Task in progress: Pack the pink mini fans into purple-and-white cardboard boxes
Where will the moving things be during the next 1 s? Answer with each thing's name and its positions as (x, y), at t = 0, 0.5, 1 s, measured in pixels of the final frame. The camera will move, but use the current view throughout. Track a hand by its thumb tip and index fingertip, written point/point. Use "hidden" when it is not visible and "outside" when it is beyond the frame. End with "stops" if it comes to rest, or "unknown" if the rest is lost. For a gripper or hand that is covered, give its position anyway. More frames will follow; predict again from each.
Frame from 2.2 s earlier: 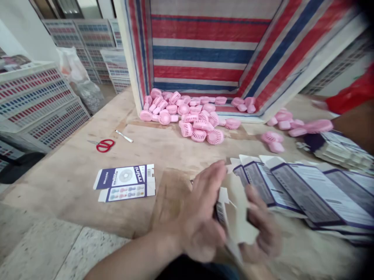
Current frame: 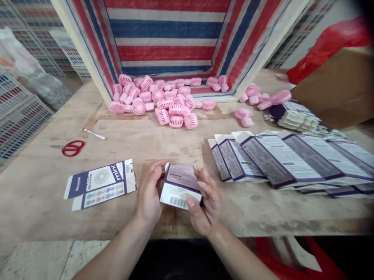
left hand: (162, 169)/(170, 166) (178, 182)/(183, 167) (159, 104)/(154, 102)
right hand: (189, 197)/(199, 182) (184, 204)/(189, 182) (179, 195)/(178, 176)

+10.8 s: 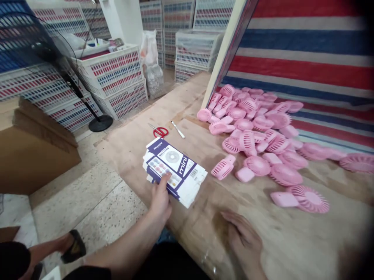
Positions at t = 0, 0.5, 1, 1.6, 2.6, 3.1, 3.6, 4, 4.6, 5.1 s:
stack of flat purple-and-white boxes: (174, 170) (192, 170) (198, 203) (208, 177) (170, 152) stops
purple-and-white cardboard box: hidden hidden hidden hidden hidden (219, 179) (254, 222) (292, 270) (244, 241) (231, 222)
left hand: (170, 171)/(167, 169) (186, 181)/(190, 161) (193, 211)/(194, 192) (201, 192)/(203, 177) (155, 141)/(142, 122) (271, 231)/(243, 141) (352, 266)/(333, 227) outside (287, 235)/(271, 225) (255, 215)/(266, 208)
right hand: (232, 223)/(222, 219) (233, 221)/(220, 221) (236, 222)/(224, 226) (240, 228)/(230, 233) (240, 240)/(231, 246) (294, 235)/(278, 226) outside outside outside (248, 259)/(276, 247)

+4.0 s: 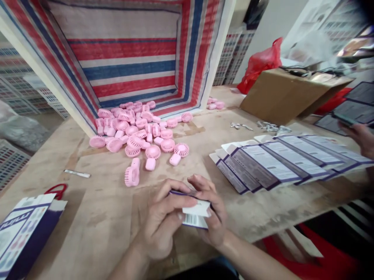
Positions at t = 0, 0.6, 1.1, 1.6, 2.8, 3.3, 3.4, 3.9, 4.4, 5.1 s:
purple-and-white cardboard box: (192, 210) (177, 219) (172, 211) (177, 221) (221, 178) stops
pink mini fan: (133, 173) (133, 173) (133, 173) (159, 186) hidden hidden hidden hidden hidden hidden
purple-and-white cardboard box: hidden hidden hidden hidden (20, 237) (16, 230) (42, 225) (170, 197) (188, 200) (176, 197)
left hand: (182, 213)/(196, 203) (166, 199)/(168, 196) (160, 200)/(161, 188) (160, 199)/(138, 154) (58, 216)/(18, 206) (51, 210)/(9, 194) unknown
right hand: (207, 212)/(193, 201) (189, 224)/(187, 204) (181, 233)/(181, 206) (179, 223)/(176, 201) unknown

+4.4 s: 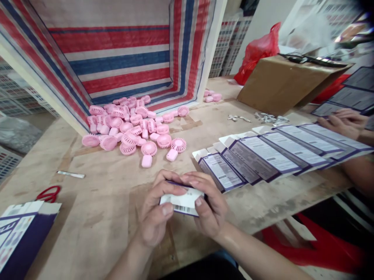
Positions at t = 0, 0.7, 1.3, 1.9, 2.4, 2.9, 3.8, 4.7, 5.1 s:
purple-and-white cardboard box: (182, 199) (171, 195) (167, 201) (167, 198) (170, 200) (171, 209) (169, 201) (208, 172) (208, 172)
pink mini fan: (148, 152) (148, 152) (148, 152) (138, 143) (149, 154) (160, 184) (167, 197) hidden hidden
left hand: (178, 202)/(186, 197) (168, 204)/(167, 191) (156, 185)/(156, 171) (137, 151)/(134, 150) (131, 165)/(125, 150) (140, 198)/(131, 168) (155, 200)/(166, 187) (180, 185)/(174, 168) unknown
right hand: (199, 200)/(188, 185) (187, 216)/(190, 190) (180, 217)/(178, 194) (174, 219)/(174, 196) (176, 219)/(176, 198) (175, 218)/(174, 197) (173, 220)/(171, 196) (177, 217)/(166, 217) unknown

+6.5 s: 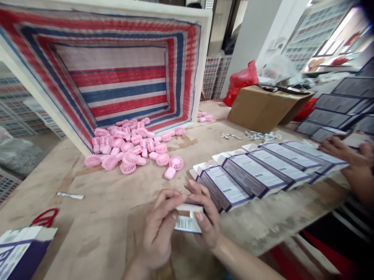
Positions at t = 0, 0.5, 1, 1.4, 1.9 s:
purple-and-white cardboard box: (188, 218) (176, 226) (182, 237) (178, 220) (177, 221)
pink mini fan: (174, 166) (174, 166) (174, 166) (173, 165) (175, 216)
left hand: (174, 216)/(184, 205) (159, 207)/(169, 201) (174, 233)/(175, 215) (172, 168)/(169, 167) (182, 228)/(177, 206)
right hand: (197, 217)/(186, 202) (188, 227)/(186, 206) (186, 255)/(187, 220) (180, 244)/(176, 220) (177, 245)/(173, 220)

